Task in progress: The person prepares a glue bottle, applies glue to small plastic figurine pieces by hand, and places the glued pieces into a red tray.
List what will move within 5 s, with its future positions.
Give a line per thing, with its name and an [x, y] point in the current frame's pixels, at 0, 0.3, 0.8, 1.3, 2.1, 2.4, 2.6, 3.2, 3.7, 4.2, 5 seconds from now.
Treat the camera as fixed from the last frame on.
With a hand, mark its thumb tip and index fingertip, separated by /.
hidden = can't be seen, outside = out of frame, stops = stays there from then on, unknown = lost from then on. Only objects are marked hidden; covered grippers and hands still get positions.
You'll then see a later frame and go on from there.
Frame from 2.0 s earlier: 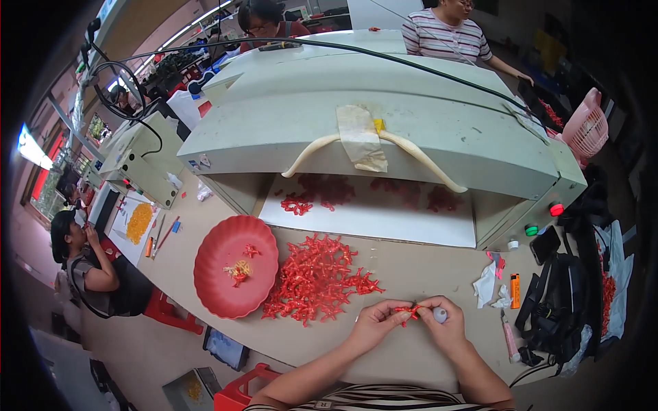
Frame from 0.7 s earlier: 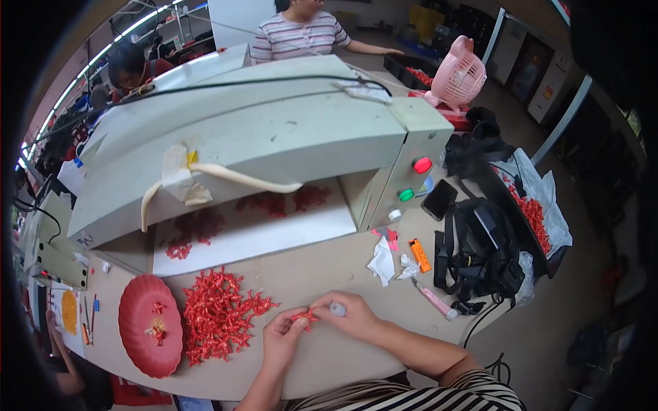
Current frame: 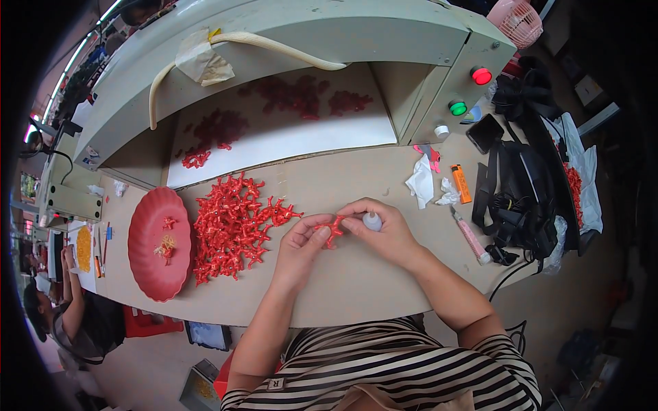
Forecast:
small translucent glue bottle: [372, 221] [371, 218] [372, 215] [370, 218] [368, 227] [369, 227] [370, 226] [350, 210] [212, 179] [207, 172] [479, 196]
red scalloped round tray: [160, 244] [160, 244] [160, 244] [160, 244] [160, 244] [160, 244] [160, 244] [160, 244] [160, 244] [161, 245] [391, 200]
red plastic figurine: [332, 229] [328, 226] [325, 217] [311, 221] [326, 231] [327, 231] [328, 229] [250, 253] hidden hidden hidden
left hand: [327, 231]/[330, 218] [315, 224]/[332, 221] [308, 218]/[328, 220] [298, 225]/[310, 221] [319, 236]/[328, 235] [320, 236]/[328, 237] [321, 235]/[328, 236] [253, 267]/[240, 253] [177, 297]/[159, 298] [159, 305]/[148, 287] [305, 218]/[299, 199]
right hand: [348, 225]/[343, 217] [347, 226]/[343, 217] [347, 225]/[347, 219] [350, 223]/[342, 212] [345, 238]/[344, 233] [346, 239]/[346, 235] [346, 238]/[346, 234] [331, 216]/[330, 210] [208, 190]/[210, 178] [191, 195]/[193, 171] [461, 194]/[454, 178]

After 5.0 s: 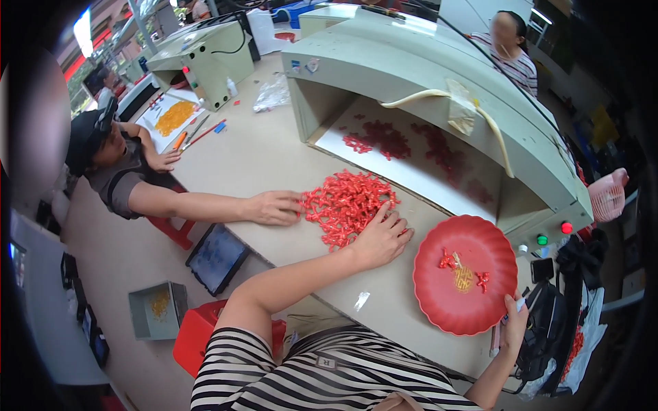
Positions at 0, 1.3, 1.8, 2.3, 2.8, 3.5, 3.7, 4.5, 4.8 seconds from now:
small translucent glue bottle: [517, 306] [507, 301] [506, 300] [486, 278] [430, 239] [380, 234] [402, 240] [440, 261] [438, 262]
red scalloped round tray: [465, 274] [458, 269] [455, 269] [419, 256] [350, 226] [310, 214] [307, 203] stops
pile of red plastic figurines: [347, 206] [282, 161] [274, 166] [258, 163] [255, 156] stops
red plastic figurine: [446, 260] [446, 260] [446, 260] [446, 260] [446, 260] [446, 260] [446, 260] [446, 260] [282, 194]
left hand: [403, 247]/[410, 232] [278, 208]/[290, 198] [377, 207]/[377, 199] [320, 177]/[319, 171] [310, 160]/[310, 145] [193, 383]/[206, 381] [177, 410]/[190, 405] [303, 252]/[308, 233] [288, 201]/[289, 185]
right hand: [508, 298]/[509, 285] [500, 294]/[501, 283] [497, 294]/[498, 283] [475, 275]/[474, 261] [414, 236]/[413, 224] [364, 229]/[363, 224] [389, 231]/[383, 228] [425, 259]/[424, 248] [422, 261]/[422, 250]

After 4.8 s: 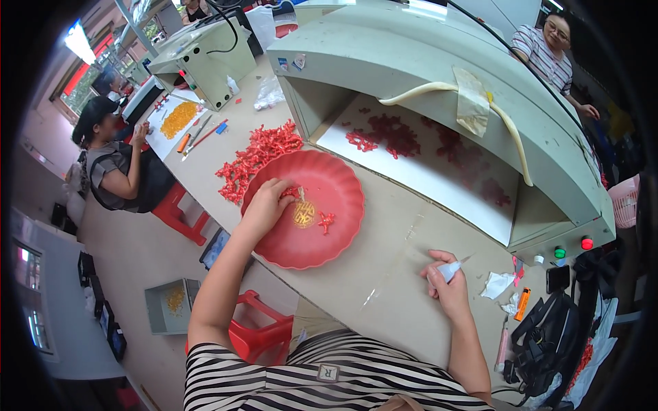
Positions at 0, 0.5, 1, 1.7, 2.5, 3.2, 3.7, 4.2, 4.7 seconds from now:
small translucent glue bottle: [448, 271] [440, 275] [457, 271] [492, 280] [488, 287] [481, 288] stops
red plastic figurine: [291, 192] [295, 131] hidden hidden hidden hidden hidden hidden hidden
red plastic figurine body: hidden hidden hidden [436, 247] [444, 266] stops
left hand: [293, 203]/[294, 186] [290, 143]/[289, 126] [466, 189]/[469, 179] [437, 255]/[443, 245] [439, 263]/[448, 260] stops
right hand: [432, 270]/[433, 257] [428, 279]/[436, 258] [447, 278]/[452, 266] [497, 279]/[492, 277] [484, 287]/[491, 285] [469, 290]/[484, 284] [469, 289]/[483, 285] unknown

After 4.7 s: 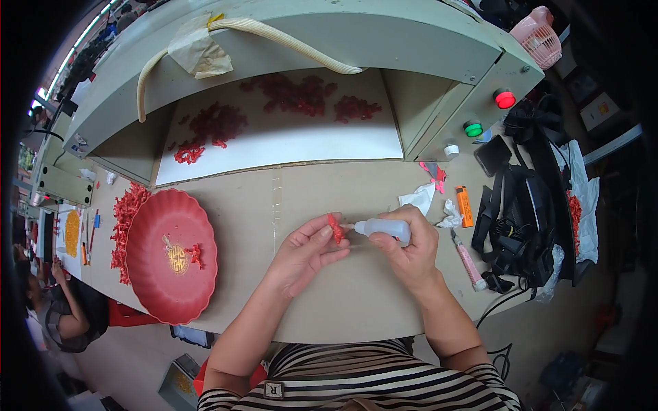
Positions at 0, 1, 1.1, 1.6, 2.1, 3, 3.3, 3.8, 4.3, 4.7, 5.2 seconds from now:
small translucent glue bottle: [385, 230] [388, 229] [387, 229] [384, 230] [383, 230] [275, 131] [236, 142] [296, 167] [369, 208] [384, 226] [388, 237]
red plastic figurine body: [335, 228] [334, 227] [335, 227] [334, 228] [335, 227] [325, 221] [297, 222] [291, 216] [305, 223] [328, 230] [337, 230]
left hand: [328, 229]/[340, 217] [327, 228]/[339, 216] [327, 227]/[339, 216] [326, 228]/[339, 217] [327, 227]/[340, 215] [309, 226]/[327, 210] [284, 227]/[300, 209] [286, 221]/[294, 210] [296, 228]/[305, 216] [319, 235]/[331, 221] [330, 235]/[338, 223]
right hand: [370, 240]/[387, 222] [371, 238]/[388, 225] [370, 237]/[388, 224] [368, 240]/[385, 226] [368, 238]/[386, 221] [270, 141]/[268, 131] [242, 133]/[236, 125] [291, 177]/[289, 161] [344, 224]/[344, 219] [358, 237]/[355, 231] [358, 246]/[359, 233]

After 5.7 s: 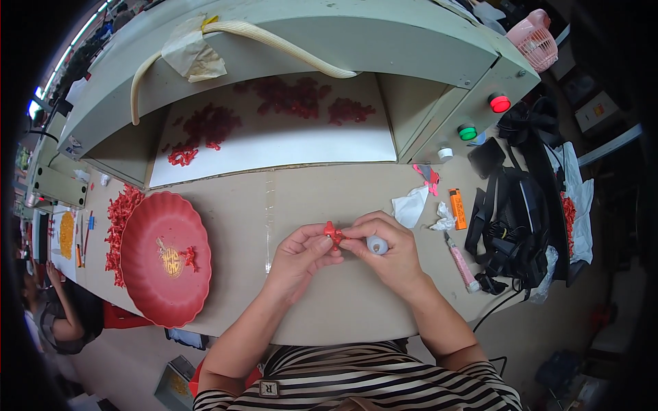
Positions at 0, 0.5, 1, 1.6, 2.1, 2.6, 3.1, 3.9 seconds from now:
small translucent glue bottle: [377, 245] [375, 245] [374, 245] [371, 247] [367, 250] [365, 250] [363, 250] [360, 247]

